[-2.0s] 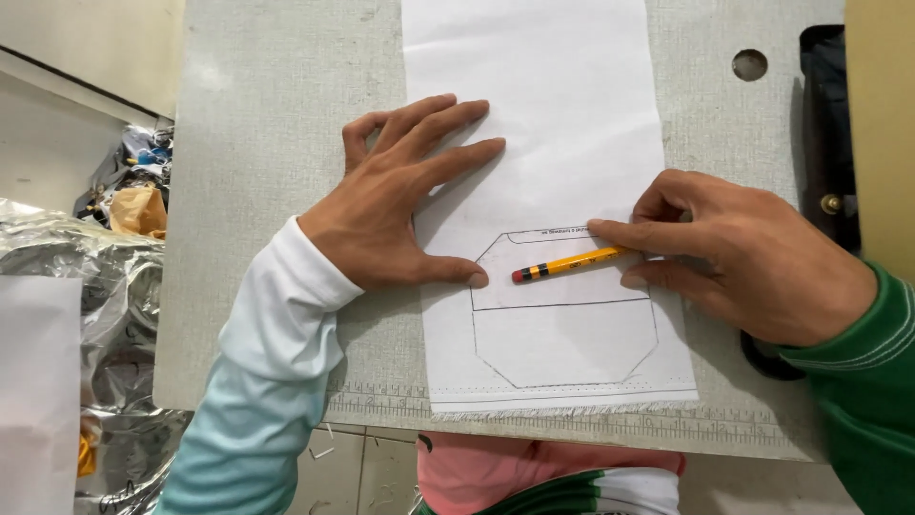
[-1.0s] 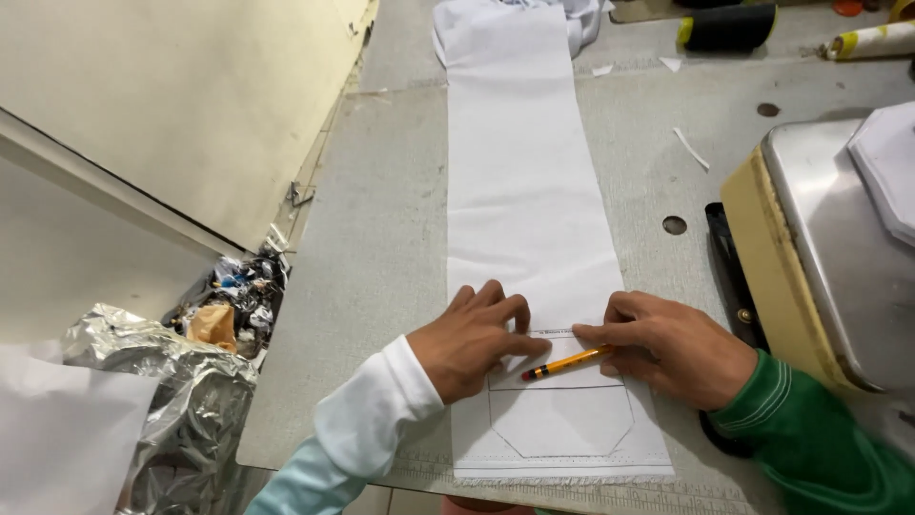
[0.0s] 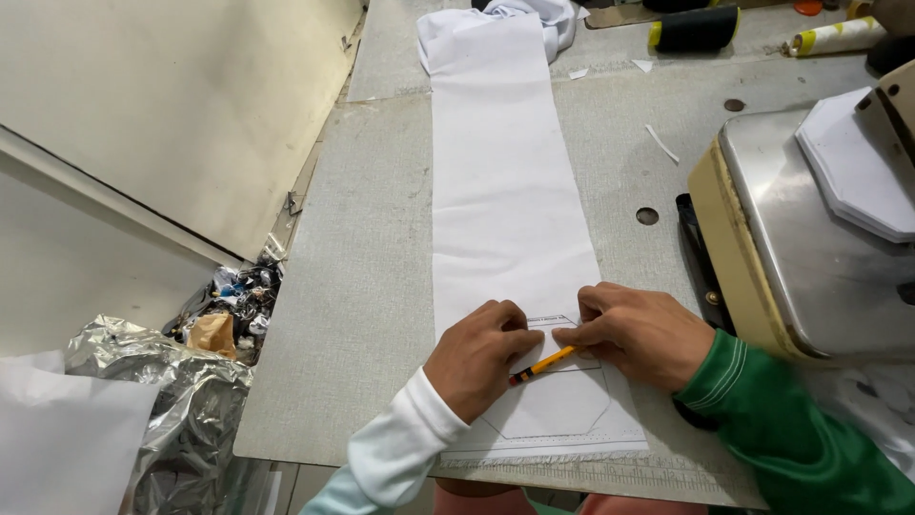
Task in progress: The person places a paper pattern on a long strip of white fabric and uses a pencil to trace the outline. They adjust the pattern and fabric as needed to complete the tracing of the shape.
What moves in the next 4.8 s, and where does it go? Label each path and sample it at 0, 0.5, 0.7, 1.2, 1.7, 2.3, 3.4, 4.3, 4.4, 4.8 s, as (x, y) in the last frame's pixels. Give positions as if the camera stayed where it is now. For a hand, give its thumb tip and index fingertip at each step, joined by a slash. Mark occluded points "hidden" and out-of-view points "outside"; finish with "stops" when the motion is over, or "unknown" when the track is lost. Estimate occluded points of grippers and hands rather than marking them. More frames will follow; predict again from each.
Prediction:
yellow pencil: (550, 359) (644, 448) (606, 421) (598, 413) (601, 411) (756, 406) (642, 410) (652, 439) (658, 454) (647, 421)
left hand: (524, 346)/(540, 343) (532, 343)/(551, 345) (533, 345)/(549, 344) (541, 368)/(569, 346) (566, 402)/(577, 356) (579, 425)/(568, 364) (578, 425)/(566, 360) (581, 429)/(568, 360) stops
right hand: (585, 347)/(557, 341) (662, 400)/(632, 380) (643, 381)/(591, 350) (634, 380)/(578, 348) (636, 383)/(581, 349) (673, 351)/(633, 329) (611, 375)/(606, 353) (617, 397)/(609, 373) (620, 410)/(614, 385) (614, 386)/(607, 364)

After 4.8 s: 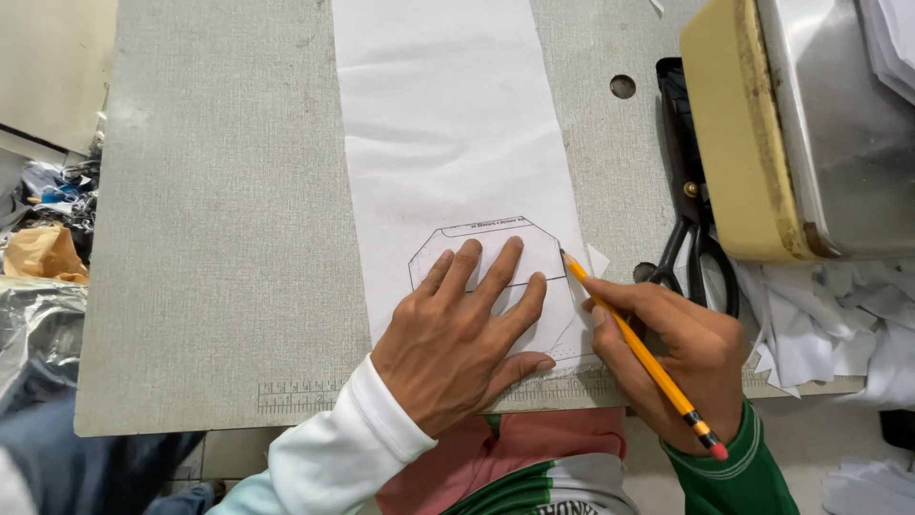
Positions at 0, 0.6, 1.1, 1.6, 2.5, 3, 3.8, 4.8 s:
yellow pencil: (640, 351) (651, 266) (647, 253) (680, 276) (697, 281) (687, 270) (553, 188) (569, 188)
left hand: (557, 363)/(537, 280) (557, 368)/(536, 285) (562, 377)/(535, 286) (561, 380)/(534, 286) (566, 385)/(537, 283) (568, 385)/(540, 281) (556, 393)/(521, 279) (558, 402)/(526, 283)
right hand: (601, 311)/(592, 285) (584, 256)/(571, 229) (585, 240)/(567, 223) (609, 257)/(592, 240) (624, 260)/(607, 246) (613, 253)/(597, 237) (483, 210)/(480, 212) (498, 209)/(495, 209)

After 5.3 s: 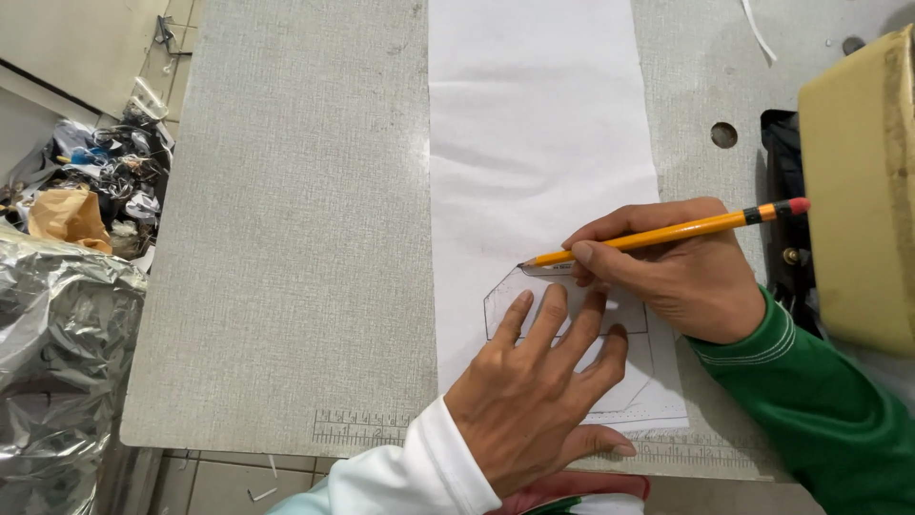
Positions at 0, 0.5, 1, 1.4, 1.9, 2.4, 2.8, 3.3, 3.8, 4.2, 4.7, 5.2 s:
yellow pencil: (665, 235) (758, 239) (702, 233) (778, 238) (684, 233) (678, 235) (671, 312) (633, 323) (583, 354) (583, 360) (604, 362) (398, 366)
left hand: (631, 461)/(615, 330) (630, 458)/(617, 334) (631, 460)/(617, 332) (636, 457)/(620, 336) (635, 463)/(615, 333) (638, 459)/(615, 339) (599, 370)/(616, 346) (522, 321)/(562, 308) (546, 318)/(580, 313) (572, 327)/(582, 330) (585, 328)/(584, 320) (465, 329)/(456, 324)
right hand: (575, 245)/(570, 249) (646, 244)/(644, 247) (604, 244)/(599, 249) (657, 243)/(658, 250) (590, 244)/(585, 256) (584, 244)/(573, 244) (621, 294)/(593, 289) (585, 313)/(586, 294) (596, 322)/(584, 292) (598, 323)/(581, 299) (591, 324)/(575, 302) (593, 317)/(547, 314)

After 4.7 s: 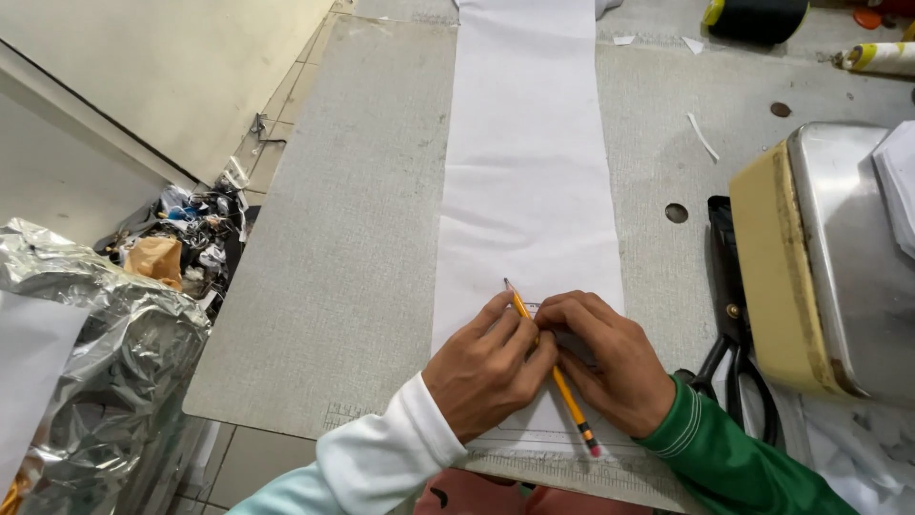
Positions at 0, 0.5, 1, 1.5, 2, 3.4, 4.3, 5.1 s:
yellow pencil: (552, 368) (390, 341) (427, 334) (441, 338) (424, 357) (410, 406) (435, 404) (437, 408)
left hand: (537, 338)/(540, 335) (441, 322)/(435, 317) (465, 318)/(466, 311) (484, 321)/(488, 311) (461, 340)/(470, 325) (440, 375)/(448, 365) (450, 365)/(460, 359) (448, 363)/(456, 359)
right hand: (551, 345)/(537, 324) (556, 343)/(515, 333) (557, 342)/(516, 330) (554, 344)/(517, 328) (551, 340)/(516, 323) (554, 338)/(498, 328) stops

